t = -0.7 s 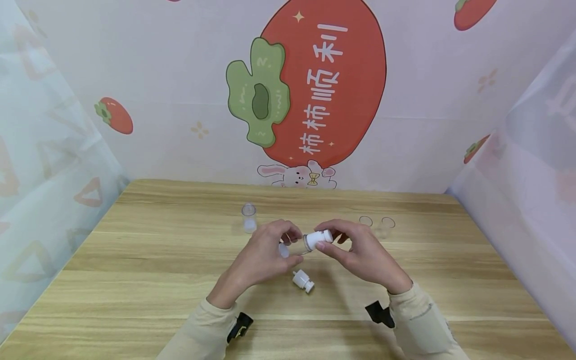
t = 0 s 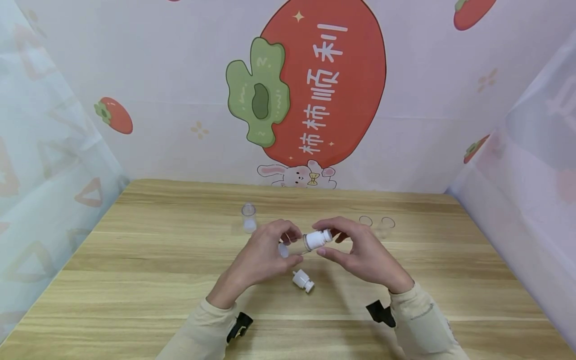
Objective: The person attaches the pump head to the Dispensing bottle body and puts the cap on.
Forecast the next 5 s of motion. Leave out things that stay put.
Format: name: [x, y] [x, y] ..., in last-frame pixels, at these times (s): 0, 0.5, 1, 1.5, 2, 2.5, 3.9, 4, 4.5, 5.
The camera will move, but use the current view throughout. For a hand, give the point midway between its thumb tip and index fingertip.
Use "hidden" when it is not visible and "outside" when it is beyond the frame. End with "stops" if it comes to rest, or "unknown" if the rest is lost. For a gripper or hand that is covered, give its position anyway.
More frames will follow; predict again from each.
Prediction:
right hand: [312, 242] [312, 243] [311, 242] [311, 243] [311, 243] [332, 238] [357, 224] stops

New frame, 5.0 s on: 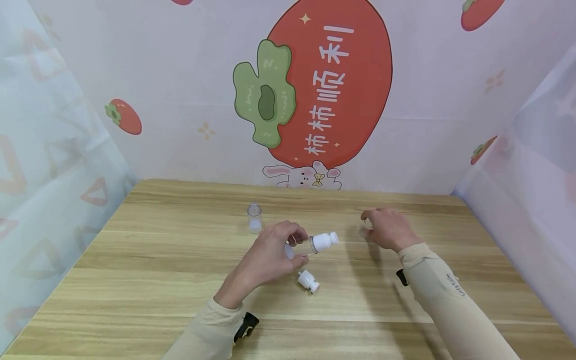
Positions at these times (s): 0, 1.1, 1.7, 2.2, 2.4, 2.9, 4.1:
clear plastic cap: [366, 227] [365, 224] [360, 225] [359, 227] [359, 228] [351, 230] [335, 236]
right hand: [360, 226] [360, 223] [355, 227] [355, 228] [355, 227] [351, 230] [335, 236]

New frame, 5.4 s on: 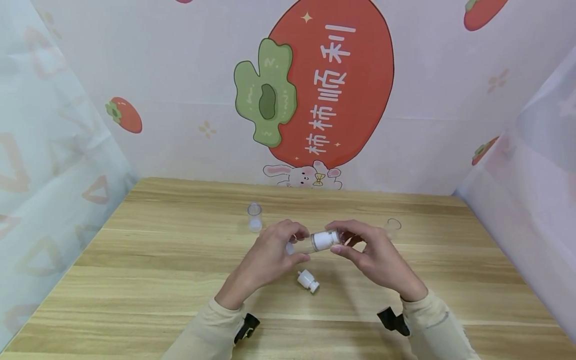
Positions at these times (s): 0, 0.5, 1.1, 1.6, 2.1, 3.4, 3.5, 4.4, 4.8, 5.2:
clear dispensing bottle body: [301, 245] [302, 248] [301, 247] [300, 246] [289, 232] [290, 218] stops
white pump head: [326, 240] [326, 244] [326, 241] [326, 240] [309, 217] [293, 200] stops
clear plastic cap: [328, 239] [328, 243] [327, 241] [329, 239] [310, 215] [294, 197] stops
left hand: [306, 252] [308, 254] [308, 253] [307, 251] [295, 233] [288, 211] [289, 211] [285, 211] [282, 215] [285, 221]
right hand: [326, 243] [326, 246] [324, 244] [330, 238] [331, 254] unknown

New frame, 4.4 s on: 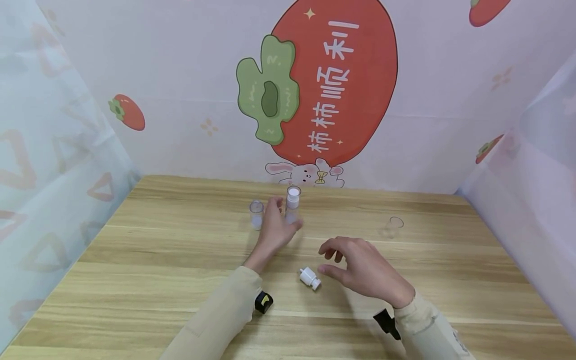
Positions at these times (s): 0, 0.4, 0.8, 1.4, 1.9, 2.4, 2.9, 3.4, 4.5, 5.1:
clear dispensing bottle body: [256, 214] [256, 214] [256, 214] [256, 214] [256, 214] [256, 214] [256, 214] [259, 214] [259, 213] [277, 216]
left hand: [287, 209] [285, 213] [287, 219] [286, 225] [273, 217] [254, 205] [250, 203] [252, 205] [258, 209] [279, 218]
right hand: [316, 266] [317, 258] [322, 254] [332, 247] [340, 243] [342, 243] [343, 243] [337, 245] [311, 273] [301, 280]

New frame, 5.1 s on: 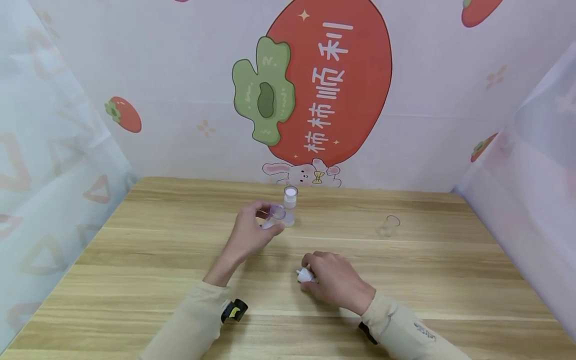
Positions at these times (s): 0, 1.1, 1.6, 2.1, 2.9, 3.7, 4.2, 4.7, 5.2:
clear dispensing bottle body: [274, 216] [285, 228] [287, 231] [290, 233] [291, 234] [292, 234] [293, 235] [297, 238] [298, 239]
white pump head: [307, 276] [330, 233] [332, 231] [335, 226] [337, 225] [340, 219] [337, 221] [334, 223] [330, 227]
left hand: [276, 218] [285, 231] [287, 233] [290, 235] [290, 236] [291, 237] [293, 237] [297, 243] [298, 244]
right hand: [299, 280] [319, 236] [322, 234] [325, 230] [327, 228] [331, 221] [330, 224] [326, 226] [322, 231]

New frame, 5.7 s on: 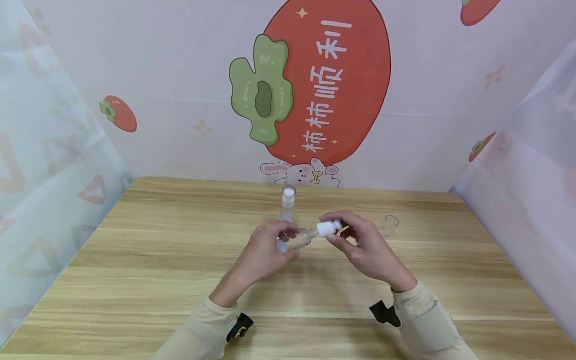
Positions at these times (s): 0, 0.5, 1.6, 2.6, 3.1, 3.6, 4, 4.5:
white pump head: [328, 228] [327, 230] [325, 234] [322, 237] stops
right hand: [320, 232] [318, 234] [316, 238] [312, 240] stops

